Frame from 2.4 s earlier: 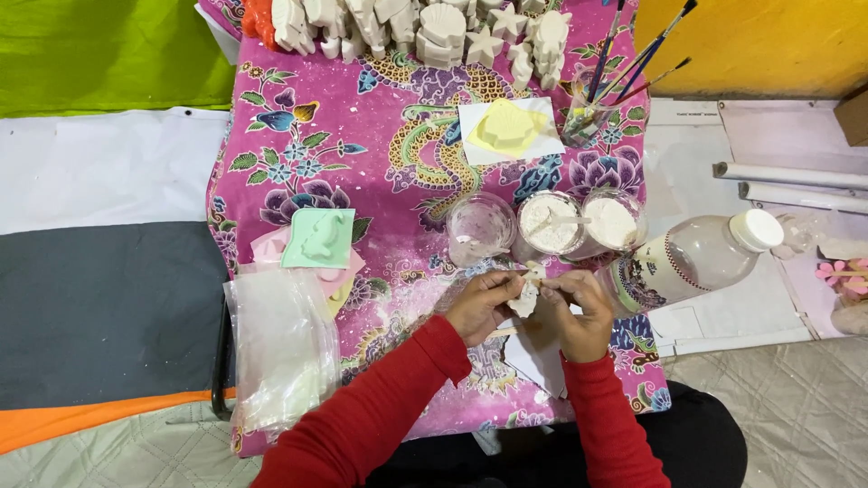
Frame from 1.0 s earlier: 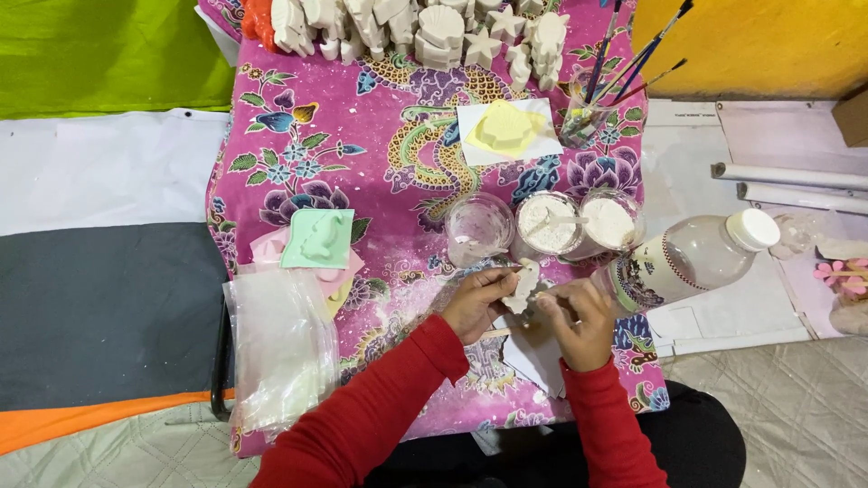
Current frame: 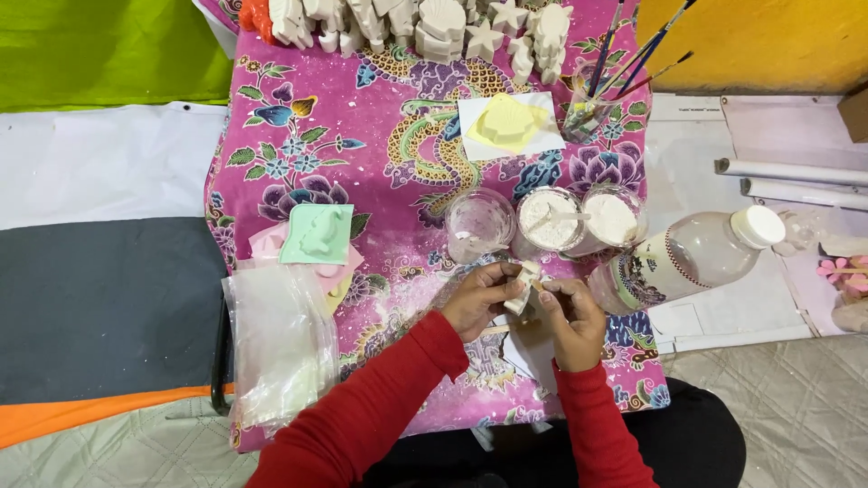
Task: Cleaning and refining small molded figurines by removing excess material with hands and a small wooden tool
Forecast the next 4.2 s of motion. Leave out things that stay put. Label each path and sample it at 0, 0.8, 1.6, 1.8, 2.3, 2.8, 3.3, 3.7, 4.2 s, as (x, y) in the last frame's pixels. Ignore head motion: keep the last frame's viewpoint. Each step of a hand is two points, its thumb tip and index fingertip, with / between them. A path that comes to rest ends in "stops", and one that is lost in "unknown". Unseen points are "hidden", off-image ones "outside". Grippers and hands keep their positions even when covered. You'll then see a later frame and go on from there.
white plaster seahorse figurine: (522, 287) (520, 283) (521, 277) (521, 275) (517, 272) (519, 272) (512, 270) (525, 278) (531, 299)
small wooden stick tool: (536, 283) (528, 292) (525, 298) (527, 298) (530, 297) (536, 293) (525, 300) (561, 290) (558, 289)
left hand: (526, 283)/(530, 275) (521, 275)/(525, 272) (522, 274)/(524, 265) (524, 273)/(524, 261) (516, 270)/(515, 259) (516, 272)/(515, 255) (513, 272)/(508, 255) (517, 271)/(520, 262) (525, 280)/(527, 291)
right hand: (545, 291)/(546, 288) (532, 299)/(532, 294) (533, 302)/(533, 297) (534, 302)/(535, 297) (532, 299)/(535, 293) (538, 304)/(541, 300) (526, 311)/(532, 307) (557, 301)/(562, 296) (566, 296)/(568, 288)

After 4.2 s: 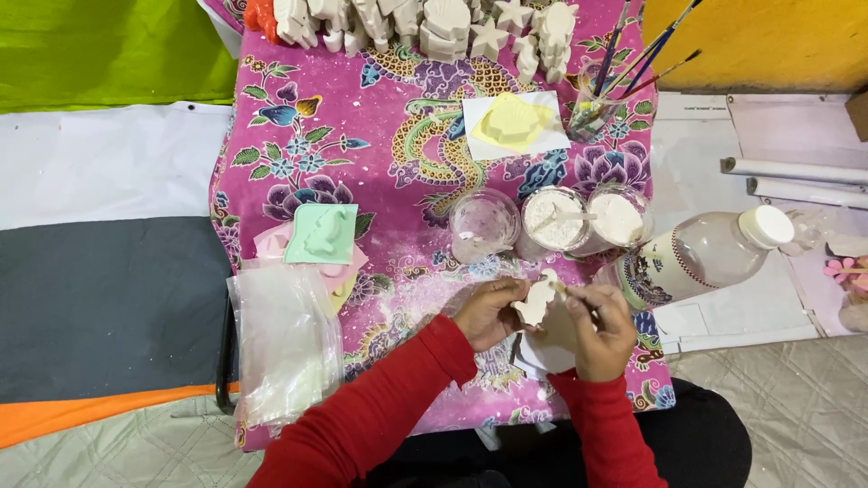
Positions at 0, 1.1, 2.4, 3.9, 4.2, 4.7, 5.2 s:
small wooden stick tool: (563, 290) (551, 296) (549, 294) (546, 302) (546, 306) stops
left hand: (529, 280)/(532, 292) (527, 279)/(535, 294) (534, 290)/(545, 284) (534, 290)/(541, 273) (536, 290)/(543, 272) (535, 288)/(542, 275) (535, 290)/(540, 284)
right hand: (571, 297)/(573, 289) (556, 304)/(561, 302) (559, 300)/(558, 294) (551, 309)/(555, 307) (554, 310)/(554, 305) (553, 313)/(552, 306) (557, 317)/(555, 311)

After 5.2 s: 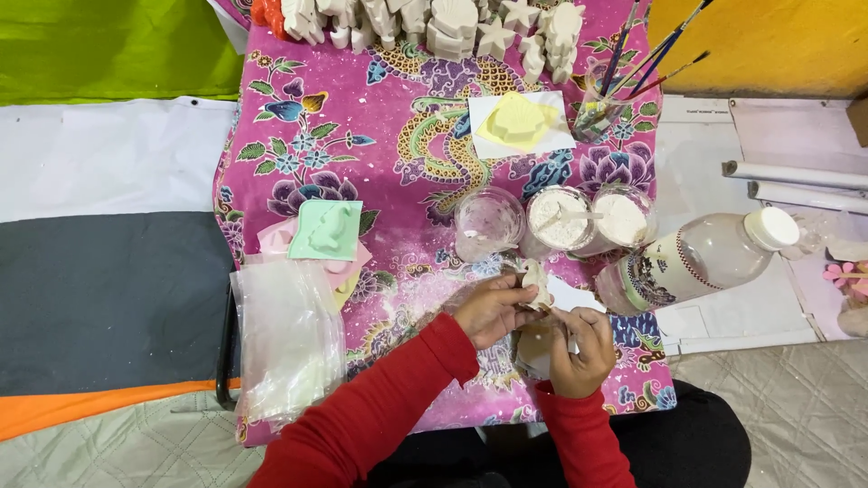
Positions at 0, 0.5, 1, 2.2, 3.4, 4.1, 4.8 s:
white plaster seahorse figurine: (536, 285) (534, 285) (533, 285) (532, 286) (542, 296) stops
small wooden stick tool: (547, 309) (540, 306) (535, 307) (548, 299) (553, 297) (568, 302) (570, 295)
left hand: (536, 289)/(542, 283) (537, 288)/(540, 282) (537, 288)/(535, 287) (536, 283)/(532, 286) (541, 299)/(548, 285) (539, 307)/(549, 289) (544, 315)/(548, 285)
right hand: (559, 317)/(557, 310) (551, 311)/(547, 307) (551, 312)/(543, 310) (561, 303)/(559, 303) (562, 302)/(562, 300) (575, 302)/(575, 300) (580, 300)/(586, 303)

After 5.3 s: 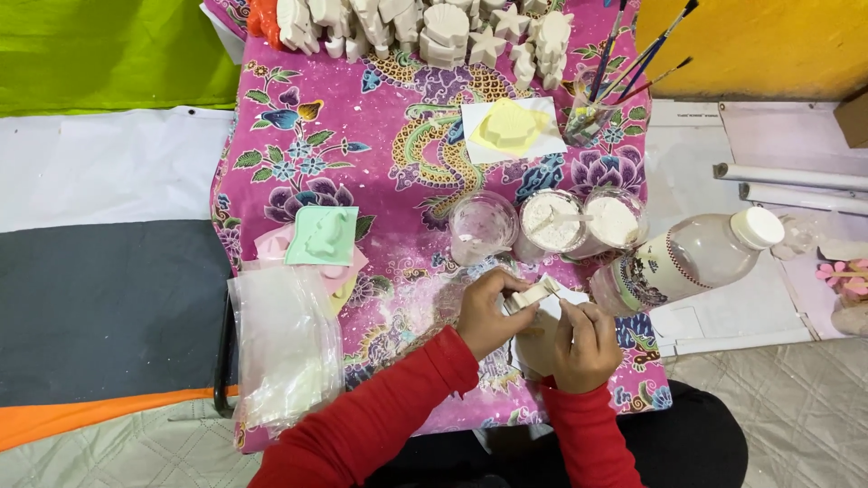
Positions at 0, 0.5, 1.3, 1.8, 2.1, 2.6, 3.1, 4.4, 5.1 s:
white plaster seahorse figurine: (530, 294) (527, 296) (526, 292) (531, 292) (527, 289) (531, 291) (533, 292) (546, 289) (556, 299)
small wooden stick tool: (557, 296) (552, 298) (550, 294) (558, 294) (549, 296) (556, 293) (552, 294) (565, 295) (601, 305)
left hand: (536, 304)/(524, 291) (535, 303)/(521, 294) (532, 302)/(518, 289) (531, 302)/(520, 285) (530, 296)/(518, 284) (535, 299)/(522, 285) (541, 299)/(526, 280) (541, 304)/(536, 275) (534, 300)/(545, 288)

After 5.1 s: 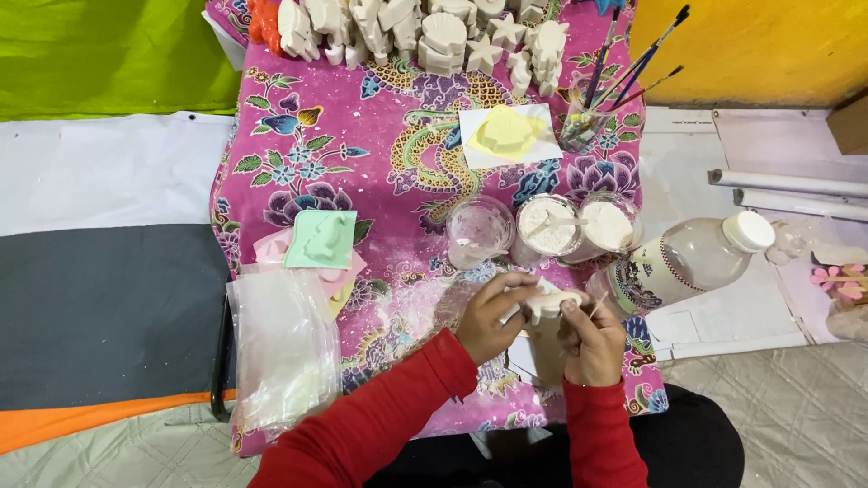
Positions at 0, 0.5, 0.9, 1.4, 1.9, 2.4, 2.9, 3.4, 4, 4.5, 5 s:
white plaster seahorse figurine: (552, 301) (546, 296) (535, 308) (534, 312) (531, 309) (527, 314) (529, 311) (531, 312) (533, 310) (528, 308) (525, 301)
small wooden stick tool: (597, 306) (592, 319) (573, 311) (546, 304) (552, 304) (542, 304) (556, 303) (558, 302) (553, 305) (547, 304) (533, 309)
left hand: (531, 302)/(541, 290) (534, 300)/(532, 275) (527, 296)/(538, 278) (529, 299)/(546, 282) (524, 291)/(543, 276) (523, 299)/(545, 285) (525, 296)/(547, 282) (523, 295)/(544, 280) (530, 297)/(545, 280) (522, 292)/(536, 283) (518, 286)/(530, 275)
right hand: (567, 304)/(570, 296) (552, 313)/(572, 293) (583, 321)/(579, 293) (554, 315)/(557, 303) (561, 315)/(562, 307) (551, 310)/(554, 305) (563, 312)/(564, 306) (564, 313)/(568, 306) (562, 306)/(564, 298) (555, 310)/(556, 304) (542, 319)/(545, 317)

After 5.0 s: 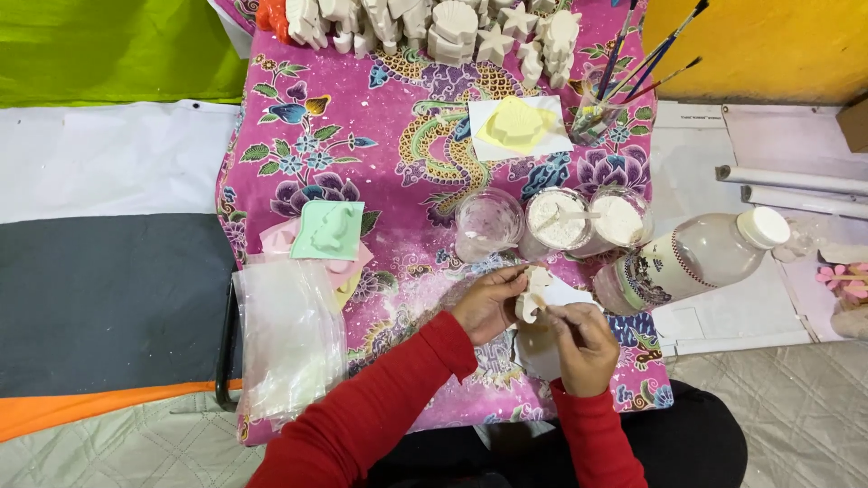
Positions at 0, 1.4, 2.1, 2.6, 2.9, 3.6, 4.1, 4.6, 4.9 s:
right hand: (549, 313)/(552, 310) (536, 323)/(538, 314) (547, 307)/(551, 302) (541, 313)/(543, 306) (548, 302)/(550, 294) (543, 323)/(547, 312) (551, 331)/(552, 317) (548, 307)/(550, 299) (537, 318)/(538, 310)

